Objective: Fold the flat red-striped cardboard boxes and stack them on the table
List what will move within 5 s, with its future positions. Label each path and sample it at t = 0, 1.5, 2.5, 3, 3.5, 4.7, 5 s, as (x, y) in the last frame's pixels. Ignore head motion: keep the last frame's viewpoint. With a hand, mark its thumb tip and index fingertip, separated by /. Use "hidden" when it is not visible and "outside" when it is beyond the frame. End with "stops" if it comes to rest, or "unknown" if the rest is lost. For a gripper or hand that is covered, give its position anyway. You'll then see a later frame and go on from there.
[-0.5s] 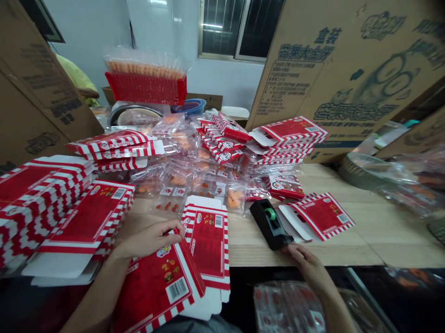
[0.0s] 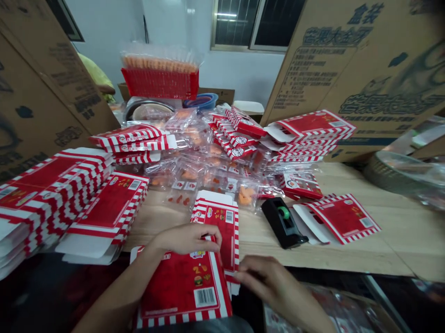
red-striped cardboard box: (182, 285) (146, 226) stops
red-striped cardboard box: (219, 227) (219, 227) (202, 264) (215, 255) (216, 260) (208, 271) (207, 274)
left hand: (219, 249)/(218, 252) (189, 206)/(191, 191) (225, 215)/(216, 217) (210, 227)/(201, 202) (201, 219)/(202, 204) (201, 222)/(211, 219) (203, 225)/(213, 222)
right hand: (240, 271)/(244, 284) (238, 237)/(239, 232) (219, 253)/(213, 245) (243, 242)/(235, 238) (252, 230)/(249, 214) (231, 223)/(225, 214) (231, 219)/(222, 213)

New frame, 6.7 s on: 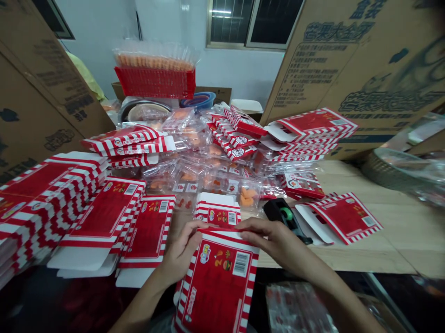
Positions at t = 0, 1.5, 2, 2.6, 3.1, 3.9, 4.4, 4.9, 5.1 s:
red-striped cardboard box: (218, 285) (182, 267) (202, 284) (201, 310) (155, 226) stops
red-striped cardboard box: (217, 213) (217, 213) (217, 213) (217, 213) (217, 213) (220, 283) (237, 284) (243, 282) (234, 286)
left hand: (201, 233)/(210, 227) (180, 201)/(177, 208) (228, 223)/(224, 230) (250, 269)/(240, 274) (171, 183)/(173, 180) (237, 220)/(218, 230) (232, 220)/(223, 205) (220, 239)/(216, 212) (214, 233)/(212, 211)
right hand: (237, 236)/(227, 234) (309, 239)/(306, 242) (308, 246)/(312, 256) (245, 310)/(240, 292) (233, 230)/(236, 225) (229, 265)/(227, 237) (239, 264)/(231, 249) (271, 245)/(275, 223) (276, 241)/(261, 234)

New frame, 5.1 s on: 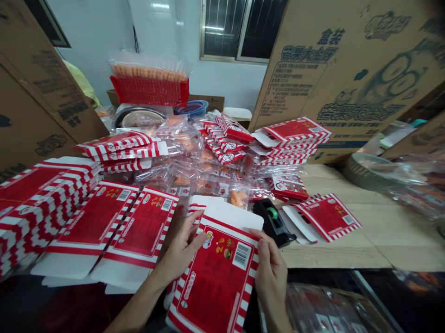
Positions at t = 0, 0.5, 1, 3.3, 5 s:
red-striped cardboard box: (217, 277) (215, 286) (221, 289) hidden (286, 312)
left hand: (203, 233)/(202, 212) (201, 237)/(209, 227) (205, 247)/(214, 227) unknown
right hand: (259, 238)/(247, 233) (244, 242)/(244, 244) (229, 233)/(225, 230) (285, 237)/(284, 236) outside/(287, 302)

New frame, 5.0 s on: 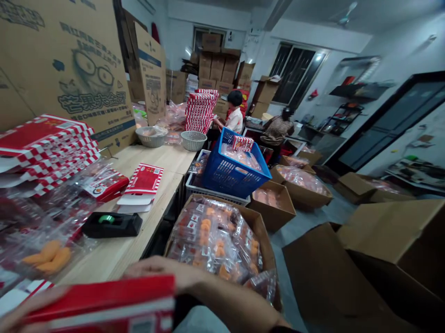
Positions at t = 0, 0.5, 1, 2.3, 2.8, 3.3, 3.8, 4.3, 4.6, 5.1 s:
red-striped cardboard box: (104, 310) outside hidden hidden hidden hidden hidden hidden hidden hidden
red-striped cardboard box: (24, 294) (24, 294) (24, 294) outside outside outside outside outside outside outside

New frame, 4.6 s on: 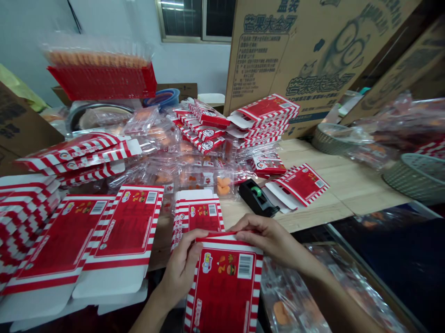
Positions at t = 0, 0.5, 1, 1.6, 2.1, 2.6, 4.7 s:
red-striped cardboard box: (224, 289) (223, 288) (200, 270) (219, 287) (222, 302) (152, 242) (137, 247)
stack of red-striped boxes: (64, 240) (64, 240) (64, 240) (64, 240) (64, 240) (64, 240) (67, 273)
left hand: (196, 242)/(206, 235) (190, 236)/(195, 233) (178, 207)/(180, 207) (237, 230)/(249, 237) (245, 249)/(256, 260) (121, 188)/(119, 173) (49, 285)/(63, 277)
right hand: (236, 233)/(232, 235) (252, 232)/(239, 226) (274, 208)/(272, 211) (273, 261)/(288, 272) (281, 326)/(263, 314) (175, 227)/(191, 199) (142, 230)/(139, 232)

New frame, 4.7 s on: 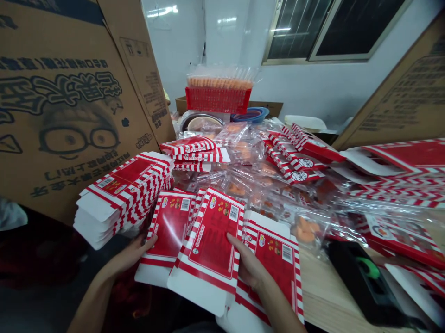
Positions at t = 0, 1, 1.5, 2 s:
red-striped cardboard box: (211, 242) (264, 179) (254, 128) (267, 103)
stack of red-striped boxes: (167, 231) (160, 135) (162, 131) (163, 130)
left hand: (157, 233)/(157, 230) (149, 143)/(157, 145) unknown
right hand: (225, 233)/(216, 231) (276, 178)/(270, 176) (262, 120)/(258, 124) (272, 105)/(264, 103)

